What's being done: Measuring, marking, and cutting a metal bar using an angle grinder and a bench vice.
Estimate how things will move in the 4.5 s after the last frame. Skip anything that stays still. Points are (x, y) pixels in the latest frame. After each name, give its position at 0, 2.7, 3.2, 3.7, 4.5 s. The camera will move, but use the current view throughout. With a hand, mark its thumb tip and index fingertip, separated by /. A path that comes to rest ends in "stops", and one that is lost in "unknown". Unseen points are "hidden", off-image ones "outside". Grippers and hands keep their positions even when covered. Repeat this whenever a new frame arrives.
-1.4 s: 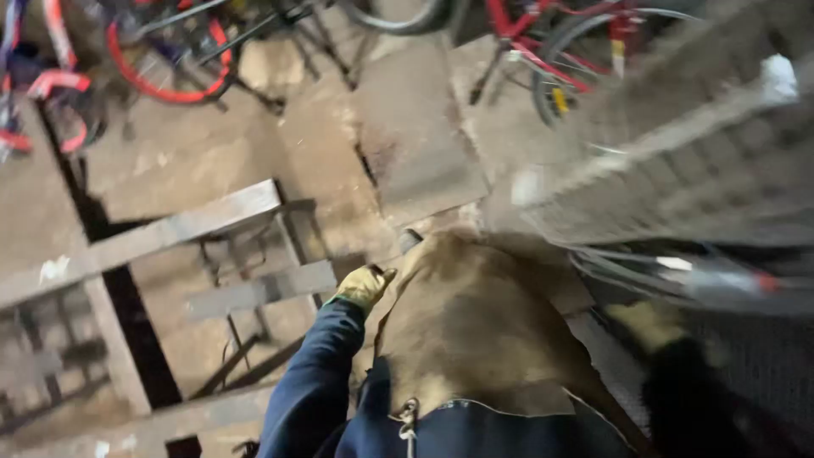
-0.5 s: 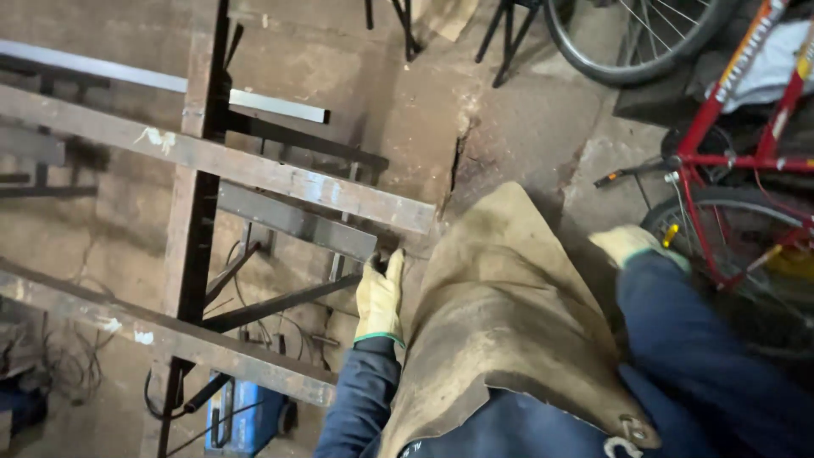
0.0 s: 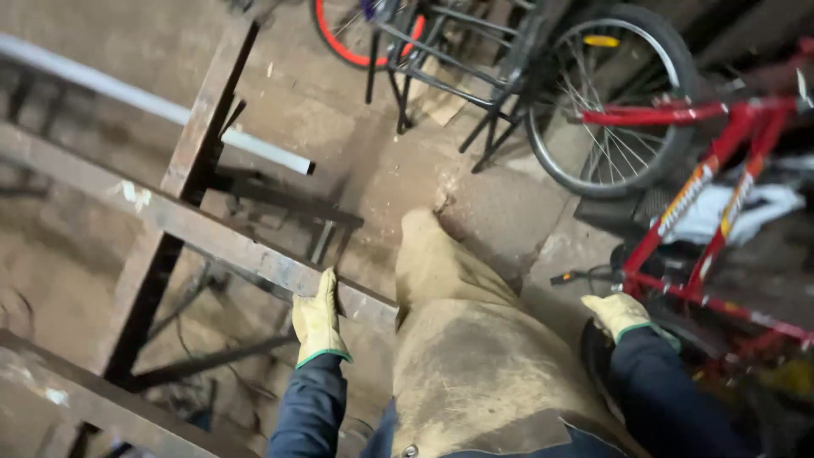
right hand: (583, 297)/(596, 317) outside outside outside outside

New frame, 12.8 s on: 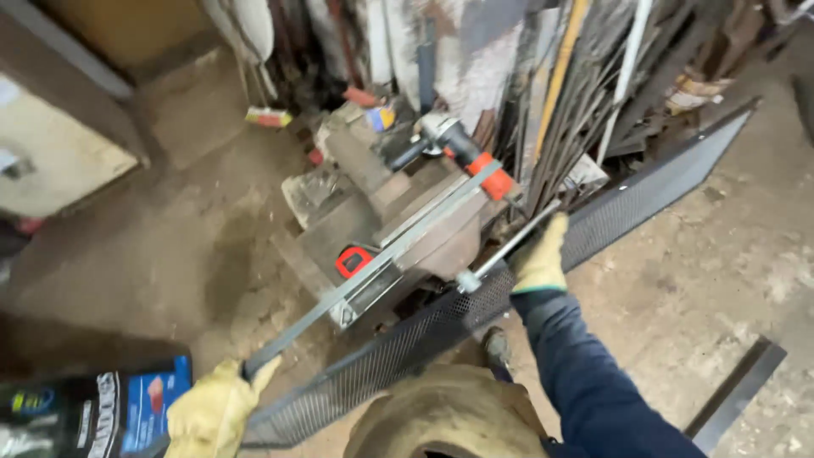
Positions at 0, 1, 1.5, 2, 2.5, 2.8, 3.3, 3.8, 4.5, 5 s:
flat grey metal bar: hidden (485, 197) (502, 167) (495, 168) (496, 166) (503, 163) (508, 158) (508, 162) (479, 178) (479, 178)
steel vice handle: (511, 244) (475, 292) (475, 292) (475, 292) (475, 292) (475, 292) (464, 312) (520, 236) (488, 277) (486, 275)
right hand: (559, 209)/(523, 213) (507, 175)/(490, 196) (527, 138)/(518, 150) (532, 137)/(522, 157) (531, 131)/(526, 135) (523, 216)/(518, 217) (471, 334)/(468, 318) (496, 280)/(487, 261) (488, 252)/(489, 239) (494, 276)/(486, 238)

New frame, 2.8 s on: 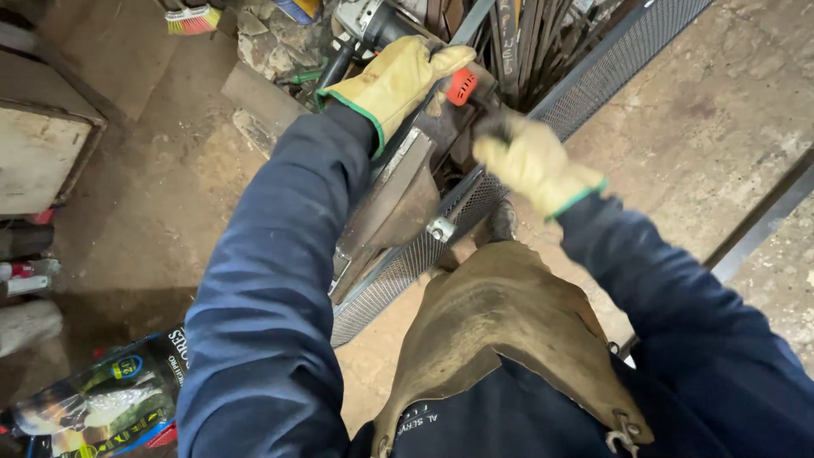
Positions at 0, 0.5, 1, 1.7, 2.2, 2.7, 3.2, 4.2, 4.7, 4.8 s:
flat grey metal bar: (462, 37) (466, 29) (467, 33) (439, 59) stops
red tape measure with yellow blade: (306, 234) (306, 234) (306, 234) (306, 234) (308, 236) (307, 237) (343, 349) (515, 251) (479, 217) (462, 198)
steel vice handle: (441, 232) (447, 236) (481, 167) (462, 201) (461, 198) (473, 175) stops
left hand: (470, 54)/(450, 74) (477, 43)/(457, 68) (474, 51)/(456, 70) (238, 131)/(233, 106) (324, 277)/(290, 241) (321, 269)/(285, 246) (350, 377)/(323, 332) (542, 272)/(494, 199) (475, 242)/(464, 189) (466, 219)/(457, 171)
right hand: (483, 135)/(481, 131) (458, 258)/(455, 239) (456, 234)/(445, 207) (454, 178)/(455, 159) (465, 207)/(447, 164) (462, 287)/(460, 248) (363, 392)/(363, 358) (542, 242)/(531, 226) outside outside

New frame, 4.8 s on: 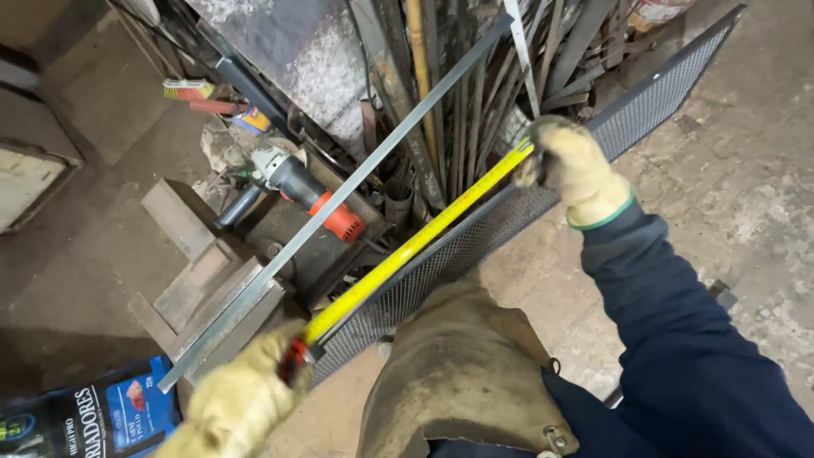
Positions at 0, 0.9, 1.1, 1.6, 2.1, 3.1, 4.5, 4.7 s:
red tape measure with yellow blade: (295, 358) (318, 202) (318, 202) (322, 204) (174, 343) (135, 393) (142, 375) (147, 373)
left hand: (310, 368)/(313, 321) (317, 221)/(315, 217) (321, 233)/(316, 236) (315, 231)/(309, 229) (218, 307)/(215, 316) (138, 401)/(129, 386) (156, 380)/(142, 364) (161, 377)/(145, 360)
right hand: (542, 135)/(525, 149) (504, 235)/(499, 242) (492, 234)/(487, 243) (494, 243)/(488, 251) (470, 242)/(467, 245) outside/(122, 440) outside/(246, 414) outside

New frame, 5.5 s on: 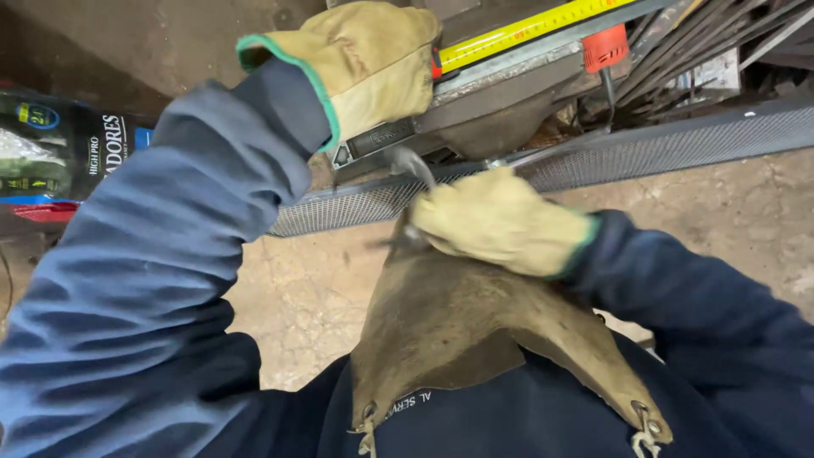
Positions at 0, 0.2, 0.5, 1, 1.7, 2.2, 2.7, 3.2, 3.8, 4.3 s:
red tape measure with yellow blade: (435, 64) (440, 59) (444, 50) (436, 52) (430, 43) (443, 47) (440, 46) (443, 44) (434, 57) (441, 55)
thin metal scriber: (388, 242) (395, 215) (404, 178) (419, 122) hidden hidden hidden hidden (418, 128) (496, 184)
left hand: (420, 71)/(415, 50) (417, 70)/(413, 45) (417, 66)/(402, 61) (420, 59)/(413, 46) (411, 63)/(400, 56) (396, 56)/(390, 54) (414, 59)/(401, 44) (410, 53)/(404, 39) (417, 61)/(412, 46) (455, 71)/(421, 47)
right hand: (436, 240)/(441, 221) (365, 188)/(366, 173) (337, 135)/(337, 122) (407, 183)/(405, 167) (414, 145)/(412, 129) (409, 136)/(410, 122) (450, 177)/(453, 167) (451, 212)/(457, 207) (417, 204)/(430, 204) (544, 211)/(565, 221)

